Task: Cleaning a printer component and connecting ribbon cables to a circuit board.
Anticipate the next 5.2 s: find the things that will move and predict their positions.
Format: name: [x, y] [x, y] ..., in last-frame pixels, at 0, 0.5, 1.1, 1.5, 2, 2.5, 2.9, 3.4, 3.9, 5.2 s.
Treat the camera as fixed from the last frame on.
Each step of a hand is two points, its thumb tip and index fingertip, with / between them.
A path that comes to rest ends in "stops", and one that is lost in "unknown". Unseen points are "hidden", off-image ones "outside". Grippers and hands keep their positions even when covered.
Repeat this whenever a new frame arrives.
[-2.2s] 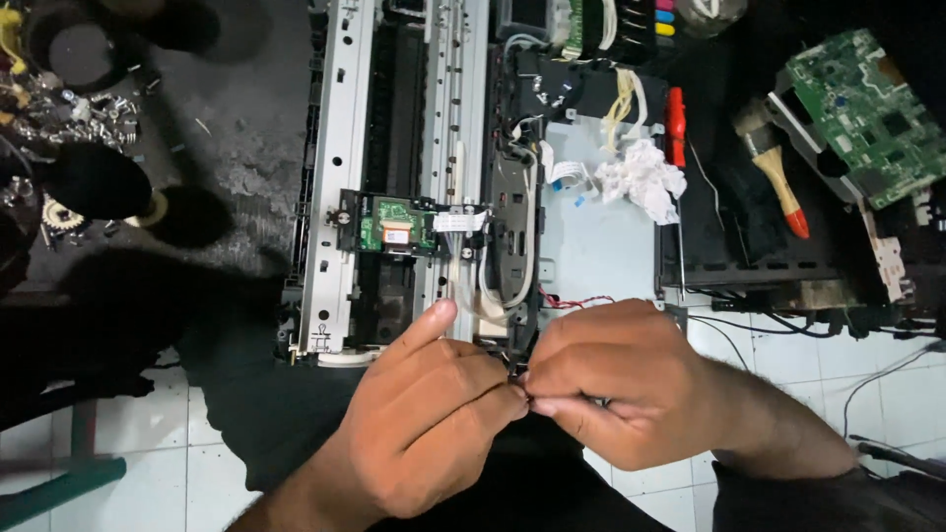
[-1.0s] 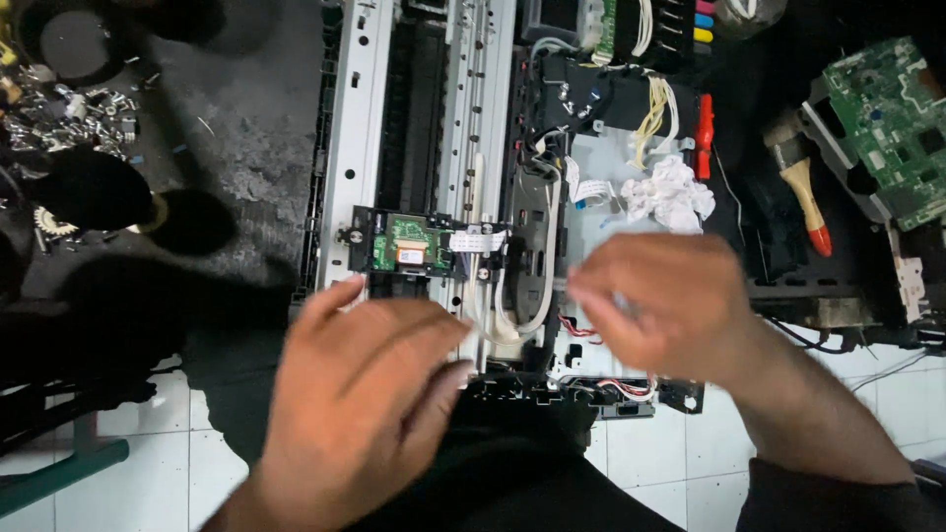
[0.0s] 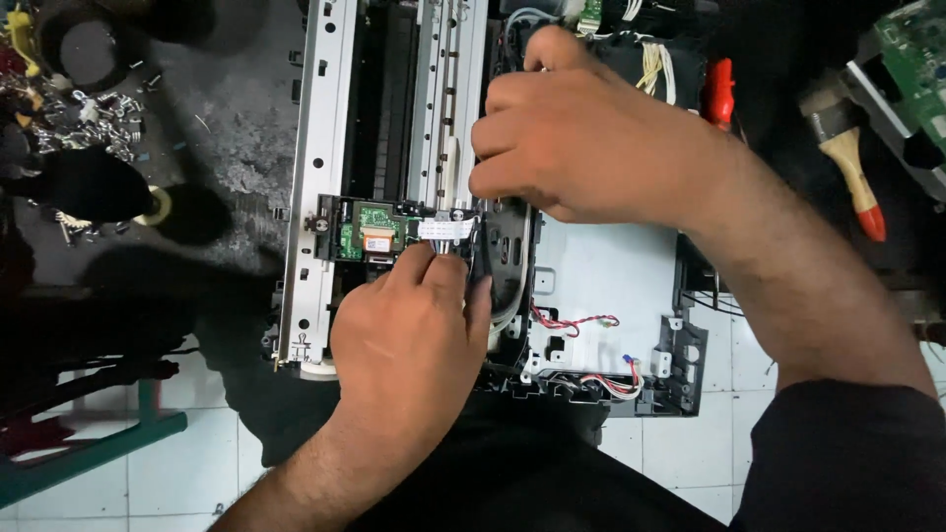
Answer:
left hand: [485, 282]/[450, 291] [469, 267]/[460, 277] [465, 261]/[464, 283] [464, 262]/[462, 284] [459, 263]/[459, 295] stops
right hand: [541, 150]/[527, 190] [540, 156]/[526, 197] [512, 156]/[534, 205] [541, 133]/[535, 196] [492, 146]/[521, 199] [485, 158]/[518, 191] [489, 169]/[528, 197] [521, 158]/[534, 216] [506, 184]/[537, 217] [507, 172]/[528, 208]

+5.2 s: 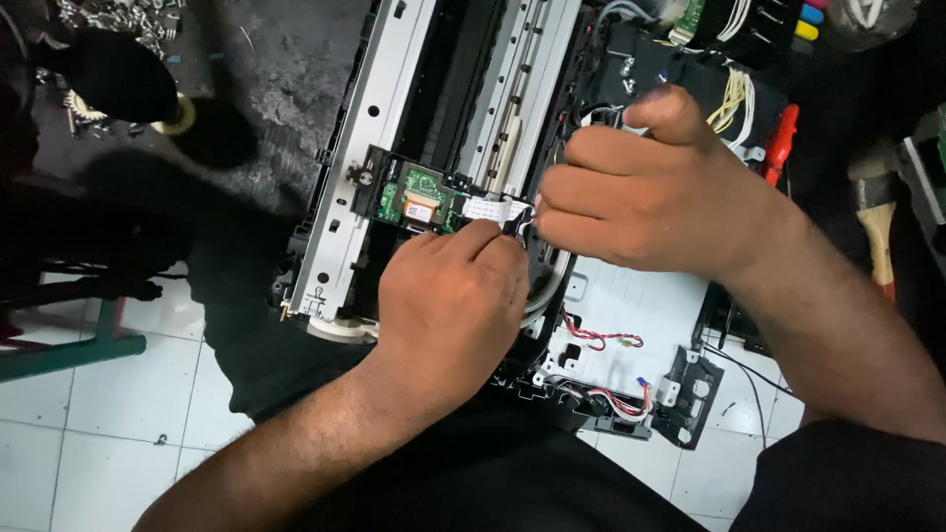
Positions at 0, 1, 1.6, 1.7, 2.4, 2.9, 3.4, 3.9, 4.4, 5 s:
metal tweezers: hidden [531, 214] hidden hidden hidden [521, 286] [512, 329] [438, 337] hidden hidden
left hand: [498, 246]/[494, 294] [491, 250]/[495, 295] [513, 298]/[499, 295] [486, 326]/[471, 306] [276, 254]/[249, 224] [434, 321]/[410, 261] [501, 333]/[481, 344] [425, 330]/[420, 340] [414, 300]/[406, 300] [402, 245]/[393, 192]
right hand: [581, 170]/[591, 212] [564, 176]/[606, 236] [602, 222]/[632, 185] [635, 249]/[664, 202] [569, 292]/[562, 241] [518, 294]/[534, 279] [511, 335]/[535, 331] [449, 322]/[463, 328] [481, 267]/[459, 309] [530, 211]/[526, 247]

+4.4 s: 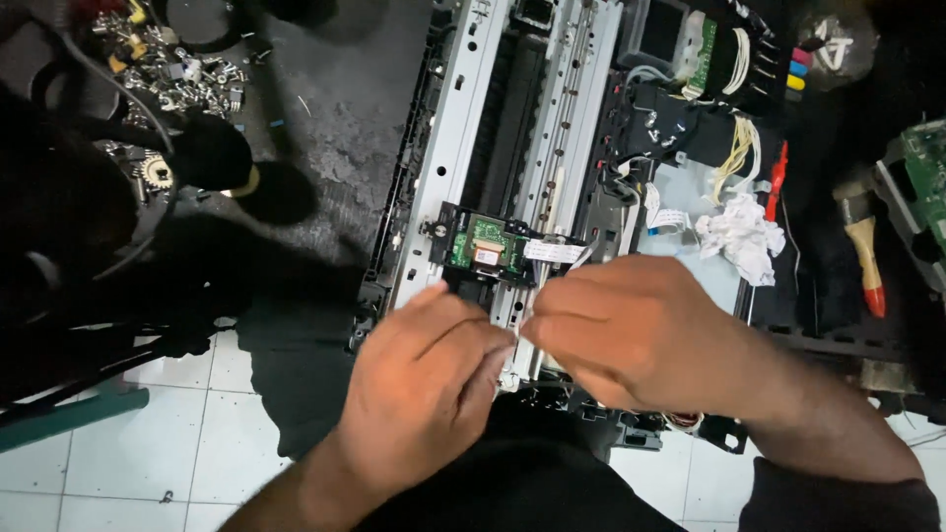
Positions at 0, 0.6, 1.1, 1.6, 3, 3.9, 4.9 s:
left hand: [509, 339]/[502, 339] [481, 288]/[483, 245] [444, 251]/[447, 260] [459, 277]/[458, 239] [394, 254]/[475, 245] [389, 262]/[474, 240] [388, 240]/[467, 231]
right hand: [565, 306]/[549, 343] [594, 252]/[597, 284] [569, 260]/[557, 267] [560, 257]/[559, 267] [557, 256]/[557, 267] [563, 257]/[558, 266] [567, 255]/[561, 263]

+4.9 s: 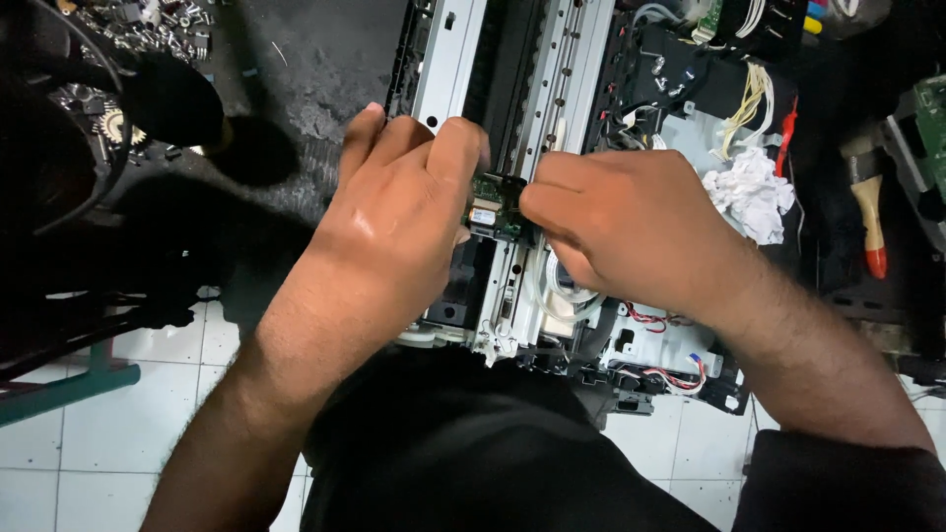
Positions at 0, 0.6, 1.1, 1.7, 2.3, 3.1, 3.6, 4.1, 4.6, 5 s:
metal tweezers: hidden hidden hidden hidden hidden [582, 175] [553, 207] [541, 219] [544, 222] [547, 226]
left hand: [378, 195]/[465, 183] [381, 216]/[471, 182] [373, 226]/[459, 189] [379, 210]/[456, 188] [386, 206]/[454, 192] [380, 213]/[457, 186] [369, 236]/[445, 194] [401, 222]/[449, 186] [384, 222]/[447, 191] [390, 222]/[451, 186]
right hand: [569, 215]/[564, 223] [577, 215]/[570, 228] [580, 211]/[569, 228] [578, 212]/[568, 230] [577, 205]/[572, 226] [572, 188]/[566, 181] [526, 209]/[530, 127] [521, 210]/[500, 183] [521, 214]/[503, 199] [517, 216]/[504, 206]

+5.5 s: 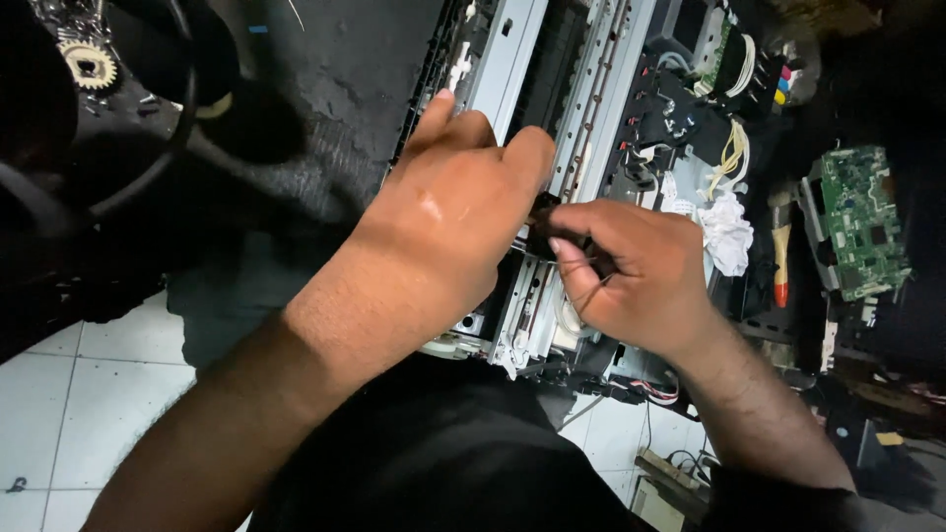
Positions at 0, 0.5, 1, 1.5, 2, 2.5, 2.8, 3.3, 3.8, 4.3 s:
metal tweezers: [591, 254] [641, 243] [624, 272] [593, 257] [564, 246] [560, 248] [555, 247] [546, 245] [544, 244] [545, 253]
left hand: [426, 230]/[511, 195] [429, 233]/[522, 209] [470, 274]/[477, 207] [456, 280]/[450, 235] [478, 293]/[488, 239] [478, 302]/[498, 235] [485, 294]/[505, 227] [497, 285]/[501, 235] [485, 255]/[497, 243] [496, 287]/[514, 224]
right hand: [558, 236]/[554, 225] [589, 251]/[600, 217] [594, 296]/[596, 244] [616, 256]/[603, 254] [570, 253]/[591, 266] [572, 244]/[578, 257] [566, 248]/[569, 256] [559, 252]/[577, 267] [557, 252]/[581, 271] [550, 262]/[574, 270]

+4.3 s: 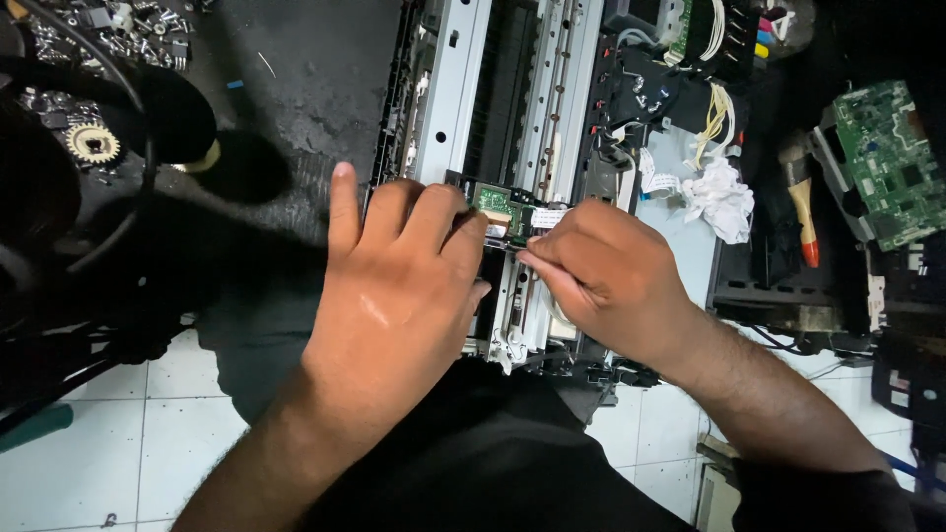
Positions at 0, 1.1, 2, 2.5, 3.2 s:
metal tweezers: [514, 248] [534, 248] [603, 228] [583, 244] [612, 243]
white flat ribbon cable: [548, 217] [548, 217] [562, 219] [552, 220] [569, 228]
left hand: [473, 288]/[474, 225] [466, 225]/[517, 211] [485, 256]/[495, 220] [475, 289]/[507, 242] [445, 253]/[468, 185]
right hand: [522, 257]/[543, 261] [533, 259]/[562, 274] [561, 243]/[594, 202] [560, 241]/[571, 213] [563, 244]/[585, 242]

